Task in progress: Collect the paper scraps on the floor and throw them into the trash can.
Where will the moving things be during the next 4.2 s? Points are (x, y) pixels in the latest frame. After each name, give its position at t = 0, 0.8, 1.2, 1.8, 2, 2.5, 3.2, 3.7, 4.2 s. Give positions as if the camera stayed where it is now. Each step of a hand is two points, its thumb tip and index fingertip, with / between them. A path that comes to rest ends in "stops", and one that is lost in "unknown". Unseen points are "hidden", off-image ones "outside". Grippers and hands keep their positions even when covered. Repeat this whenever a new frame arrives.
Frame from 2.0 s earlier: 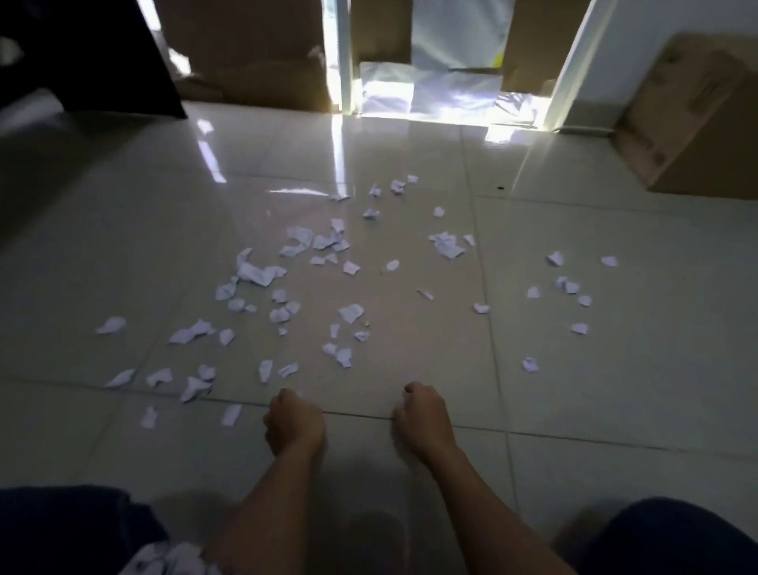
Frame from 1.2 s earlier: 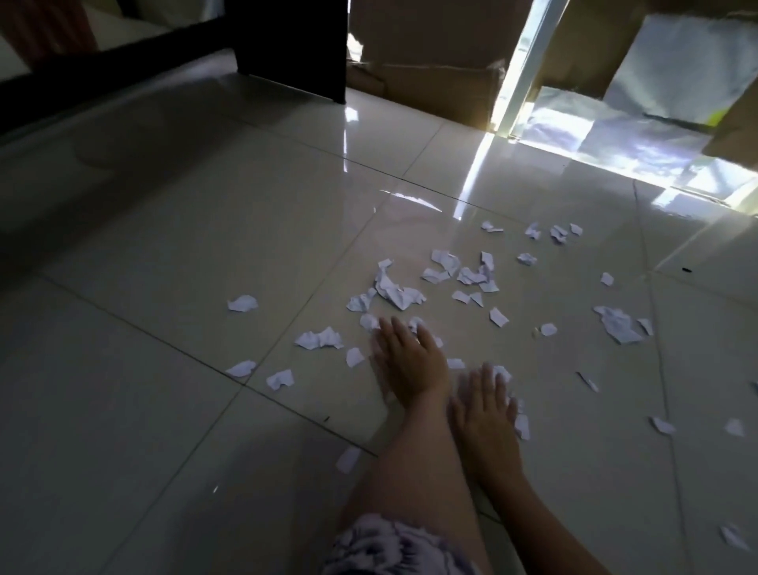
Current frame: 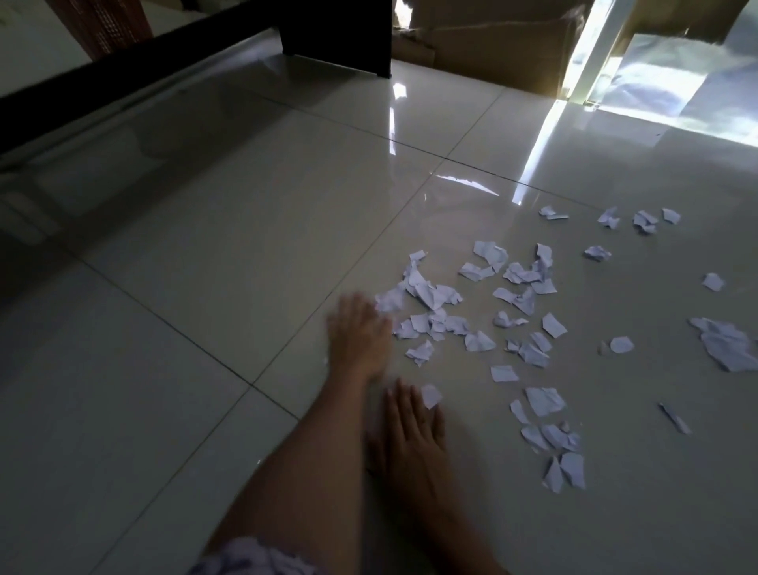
bunch of white paper scraps: (456, 320) (478, 323) (496, 326) (520, 328) (520, 328) (546, 331) (550, 324) (554, 347) (537, 346)
left hand: (380, 317)/(367, 291) (327, 380)/(295, 358) (518, 374)/(479, 342) (625, 409)/(576, 369) (655, 395)/(599, 357) (736, 425)/(697, 369) (700, 374)/(654, 329) (600, 362)/(558, 332) (514, 312)/(471, 293)
right hand: (371, 442)/(389, 434) (456, 405)/(484, 371) (714, 492)/outside outside (715, 429)/(735, 408) outside outside (669, 351)/(677, 320) (631, 327)/(642, 297)

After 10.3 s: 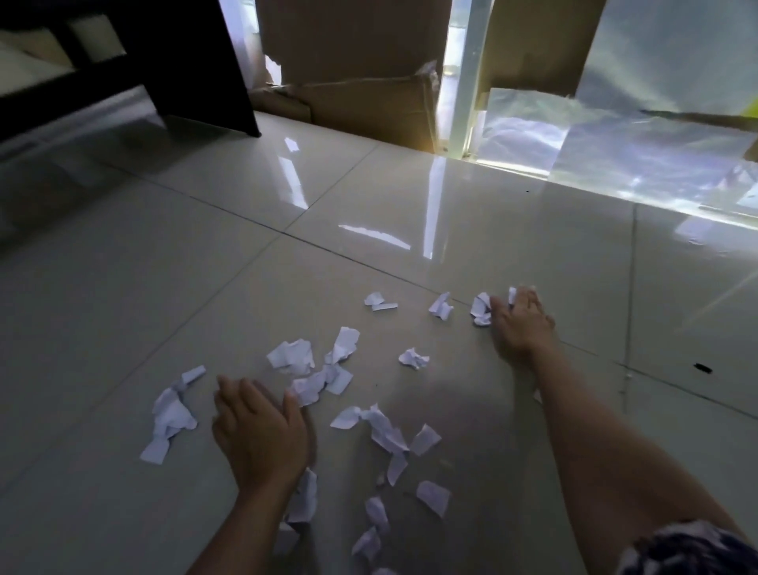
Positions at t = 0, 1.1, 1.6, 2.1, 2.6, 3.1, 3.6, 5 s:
bunch of white paper scraps: (338, 391) (359, 422) (339, 430) (376, 426) (376, 423) (345, 395) (423, 387) hidden
left hand: (284, 394)/(244, 383) (318, 395)/(301, 365) (246, 359)/(220, 344) (347, 412)/(338, 379) (315, 425)/(321, 438) (320, 409)/(339, 390) (403, 400)/(436, 393) unknown
right hand: (494, 301)/(515, 290) (396, 330)/(400, 321) (374, 336)/(385, 303) (431, 403)/(440, 369) (420, 404)/(440, 371) (331, 412)/(340, 385) (412, 410)/(413, 378) unknown

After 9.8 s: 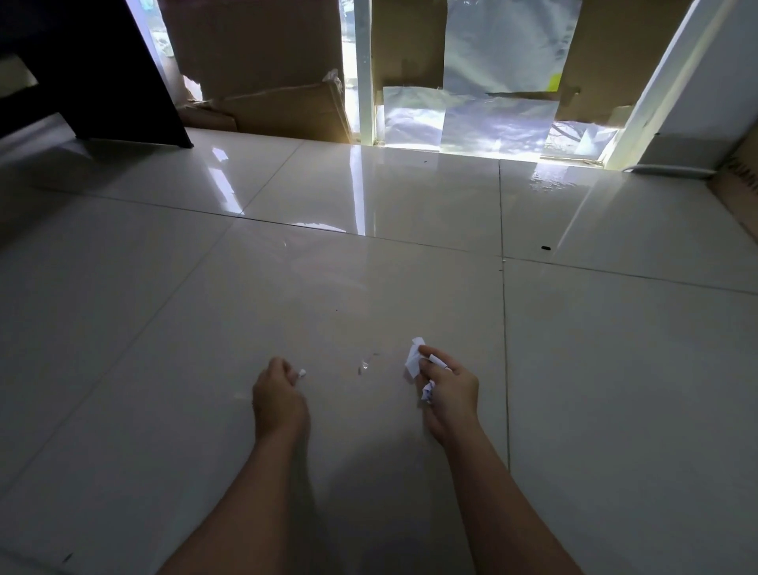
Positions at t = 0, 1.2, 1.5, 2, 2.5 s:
small bunch of white paper scraps: (419, 365) outside hidden hidden hidden
left hand: (288, 373)/(294, 379) outside unknown

